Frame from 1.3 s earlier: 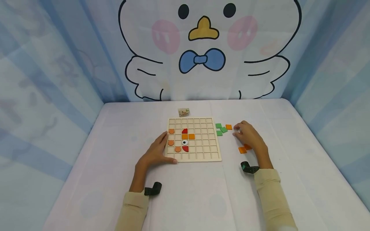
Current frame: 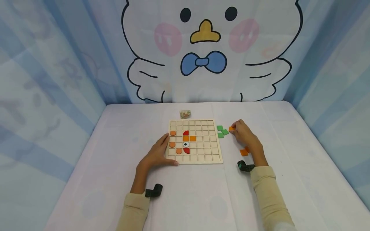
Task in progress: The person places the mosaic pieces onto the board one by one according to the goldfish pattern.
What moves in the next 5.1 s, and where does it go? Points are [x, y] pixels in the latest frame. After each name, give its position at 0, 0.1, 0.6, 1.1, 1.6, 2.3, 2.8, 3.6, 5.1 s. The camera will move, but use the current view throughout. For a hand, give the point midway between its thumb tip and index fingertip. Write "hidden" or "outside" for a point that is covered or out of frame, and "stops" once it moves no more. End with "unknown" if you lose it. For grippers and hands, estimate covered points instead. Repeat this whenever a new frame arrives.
orange square tile: [231, 129] [232, 129] [232, 130] [230, 132] [226, 133] [206, 139] [197, 143] [193, 144] [193, 145]
right hand: [232, 129] [232, 129] [232, 130] [230, 132] [226, 133] [207, 139] [198, 143] [194, 144] [201, 139]

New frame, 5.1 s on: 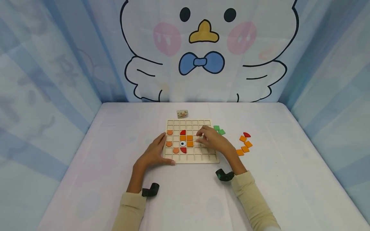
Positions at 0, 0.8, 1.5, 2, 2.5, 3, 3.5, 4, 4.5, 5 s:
orange square tile: [243, 139] [244, 139] [244, 139] [243, 139] [241, 140] [234, 140] [217, 143] [206, 145] [196, 150] [192, 151]
right hand: [198, 139] [230, 138] [243, 140] [243, 141] [241, 141] [233, 140] [217, 143] [206, 146] [197, 150] [192, 151]

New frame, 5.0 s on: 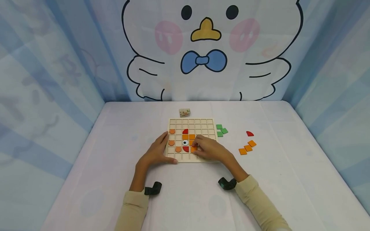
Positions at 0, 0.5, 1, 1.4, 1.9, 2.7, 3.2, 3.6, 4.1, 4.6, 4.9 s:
right hand: [194, 150] [193, 150] [193, 150] [193, 150] [201, 147] [233, 144] [243, 148] [243, 150] [243, 151] [241, 150] [239, 149]

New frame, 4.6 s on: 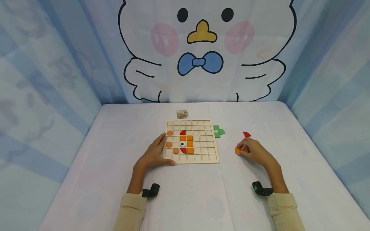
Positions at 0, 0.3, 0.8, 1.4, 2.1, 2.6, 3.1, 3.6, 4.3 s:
orange square tile: [238, 151] [237, 150] [230, 147] [219, 142] [208, 138] [200, 138] [196, 137] stops
right hand: [238, 150] [237, 150] [230, 148] [219, 143] [207, 140] [200, 138] [196, 138] stops

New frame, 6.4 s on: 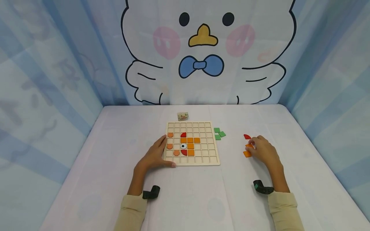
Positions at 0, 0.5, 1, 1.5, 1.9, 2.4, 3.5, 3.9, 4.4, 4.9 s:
orange square tile: [249, 146] [249, 146] [247, 145] [240, 142] [229, 142] [214, 144] [199, 145] stops
right hand: [248, 146] [249, 146] [247, 146] [240, 143] [228, 143] [213, 144] [198, 145] stops

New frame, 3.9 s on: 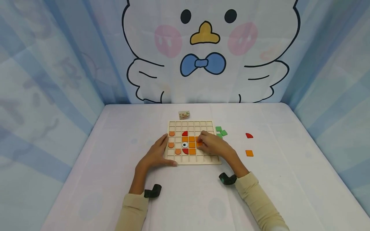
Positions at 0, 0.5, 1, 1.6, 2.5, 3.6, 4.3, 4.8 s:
orange square tile: [250, 153] [250, 153] [250, 153] [250, 153] hidden [250, 153] [249, 153] [243, 150]
right hand: [199, 145] [198, 145] [199, 145] [205, 145] [230, 146] [249, 154] [250, 154] [244, 151]

